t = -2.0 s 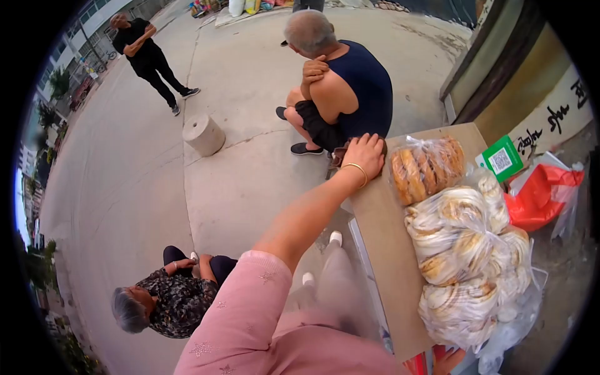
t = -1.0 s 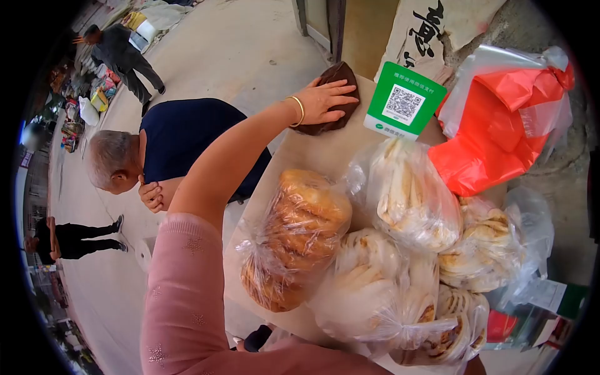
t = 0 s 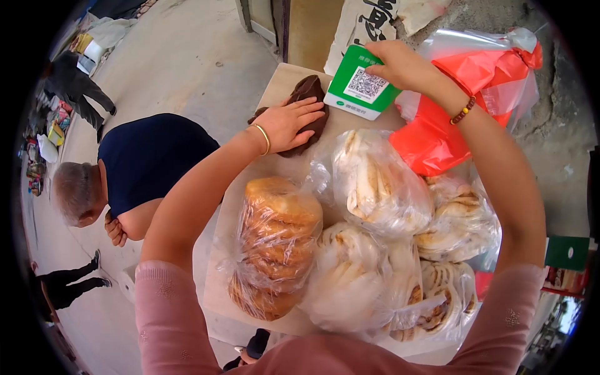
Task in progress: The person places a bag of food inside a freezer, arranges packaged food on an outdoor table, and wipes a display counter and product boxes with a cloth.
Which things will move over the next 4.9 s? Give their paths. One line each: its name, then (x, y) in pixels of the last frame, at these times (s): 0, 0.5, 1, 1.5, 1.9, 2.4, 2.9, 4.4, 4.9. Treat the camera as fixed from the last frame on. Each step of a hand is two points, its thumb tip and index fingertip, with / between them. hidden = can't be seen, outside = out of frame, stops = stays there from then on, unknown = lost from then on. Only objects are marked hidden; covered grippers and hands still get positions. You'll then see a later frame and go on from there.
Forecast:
dark brown cloth: (302, 112) (352, 102) (179, 167) outside (540, 265) (487, 243) (482, 257) (508, 218) (508, 218)
green QR code payment sign: (364, 83) (386, 52) (348, 88) stops
clear plastic bag of round white buns: (501, 206) (501, 206) (501, 206) (501, 206) (501, 206) (495, 212) (532, 265) (499, 280) (499, 280)
left hand: (308, 132)/(321, 113) (356, 124)/(367, 106) (164, 168)/(159, 147) unknown
right hand: (366, 70)/(366, 56) (402, 42)/(400, 32) (351, 78)/(347, 59) unknown

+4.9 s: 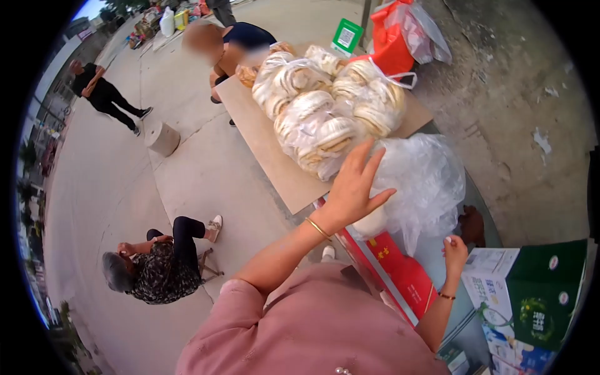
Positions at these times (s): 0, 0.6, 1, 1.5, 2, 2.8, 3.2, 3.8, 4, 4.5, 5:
clear plastic bag of round white buns: (412, 189) (424, 185) (422, 177) (408, 187) (413, 190) (395, 208) (385, 200) (382, 199) (391, 206) (405, 211) (392, 235)
left hand: (390, 192)/(383, 151) (402, 147)/(404, 146) (400, 137)/(395, 141) (375, 113)/(379, 111) (406, 151)/(414, 120) (374, 207)/(346, 196) (372, 215)/(364, 196) (366, 200)/(349, 192) (347, 206)/(330, 208) (389, 173)/(416, 155) (417, 181)/(410, 182)
right hand: (446, 241)/(447, 239) (487, 344)/(502, 329) (479, 244)/(508, 226) (436, 187)/(433, 176) (455, 154)/(455, 141) (410, 162)/(402, 155) (410, 188)/(395, 186) (418, 158)/(413, 146) (440, 155)/(447, 149) (463, 169)/(467, 155) (457, 186)/(468, 145)

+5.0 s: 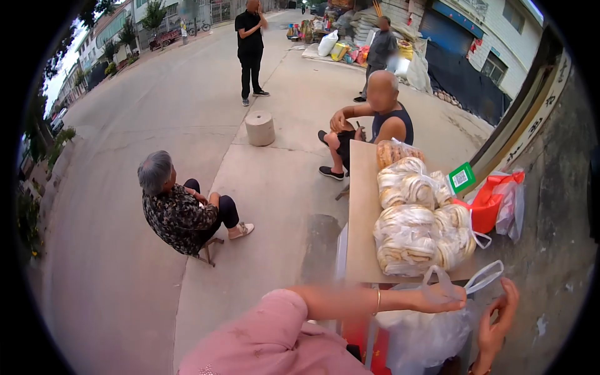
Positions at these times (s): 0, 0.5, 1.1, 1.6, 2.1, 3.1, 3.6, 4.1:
dark brown cloth: (447, 372) (447, 372) (447, 372) (447, 372) (447, 372) (462, 280) (461, 292) (459, 298)
clear plastic bag of round white buns: (424, 333) (429, 328) (426, 333) (448, 315) (449, 308) (422, 308) (421, 306) (397, 316)
left hand: (462, 307)/(454, 306) (447, 320)/(454, 306) (437, 320)/(443, 317) (458, 279)/(457, 281) (471, 277)/(476, 274) (400, 336)/(426, 315) (392, 312)/(408, 283) (380, 310)/(379, 307)
right hand: (487, 316)/(506, 294) (467, 317)/(468, 310) (450, 321)/(450, 314) (498, 326)/(504, 318) (411, 325)/(425, 318) (459, 281)/(470, 272) (458, 284)/(472, 282) (460, 288)/(474, 283)

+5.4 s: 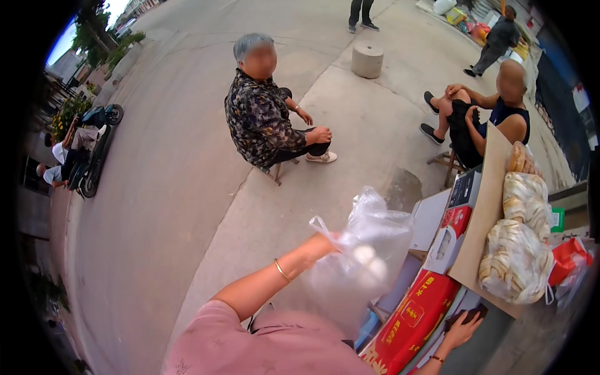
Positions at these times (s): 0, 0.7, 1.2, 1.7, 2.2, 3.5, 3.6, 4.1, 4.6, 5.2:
dark brown cloth: (466, 319) (428, 367) outside outside outside (466, 366) outside outside outside outside
clear plastic bag of round white buns: (364, 255) (407, 286) (443, 309) (472, 319) (491, 322) stops

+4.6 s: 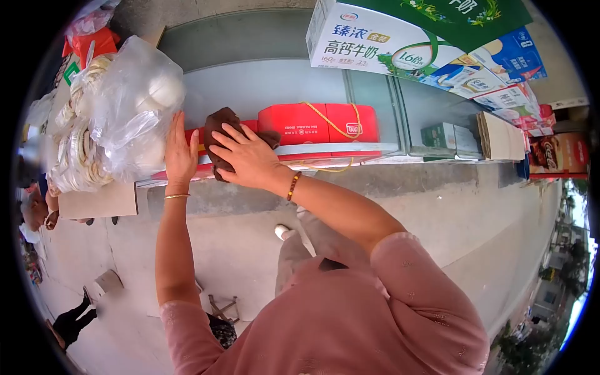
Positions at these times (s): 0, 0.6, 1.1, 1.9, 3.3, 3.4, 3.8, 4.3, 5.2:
dark brown cloth: (230, 141) (377, 117) (208, 160) (283, 184) (244, 315) (240, 316) (213, 260) (153, 185) hidden
left hand: (194, 131)/(181, 112) (183, 132)/(171, 115) (174, 162)/(172, 147) (265, 296)/(267, 291) (242, 327)/(235, 313) (240, 326)/(233, 314) (203, 270)/(201, 257) (139, 194)/(139, 179) (180, 162)/(171, 176)
right hand: (231, 171)/(225, 145) (375, 118)/(379, 97) (225, 174)/(200, 167) (280, 193)/(273, 166) (265, 322)/(251, 326) (253, 309)/(239, 311) (208, 163)/(198, 160) (222, 149)/(210, 145) (227, 146)/(217, 143)

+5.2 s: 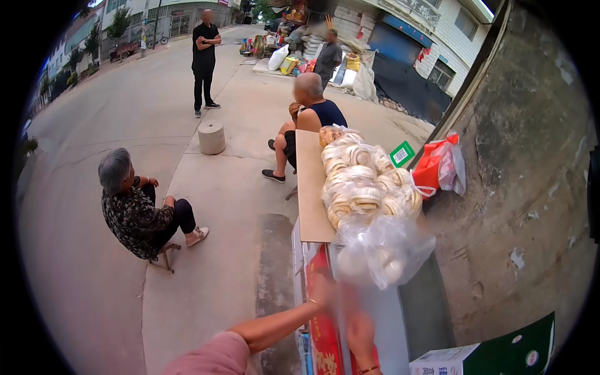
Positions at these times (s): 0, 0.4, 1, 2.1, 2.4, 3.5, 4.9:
dark brown cloth: hidden hidden outside (326, 267) (319, 261) (307, 176) (305, 174)
left hand: (338, 285)/(326, 275) (354, 372)/(335, 363) outside (332, 262)/(323, 255) (316, 247)/(318, 239) (309, 181)/(309, 178) (314, 180)/(318, 176)
right hand: (352, 324)/(354, 316) (383, 364)/(383, 356) outside (344, 293)/(352, 284) (346, 294)/(353, 286) (299, 232)/(307, 224) (298, 222)/(303, 213)

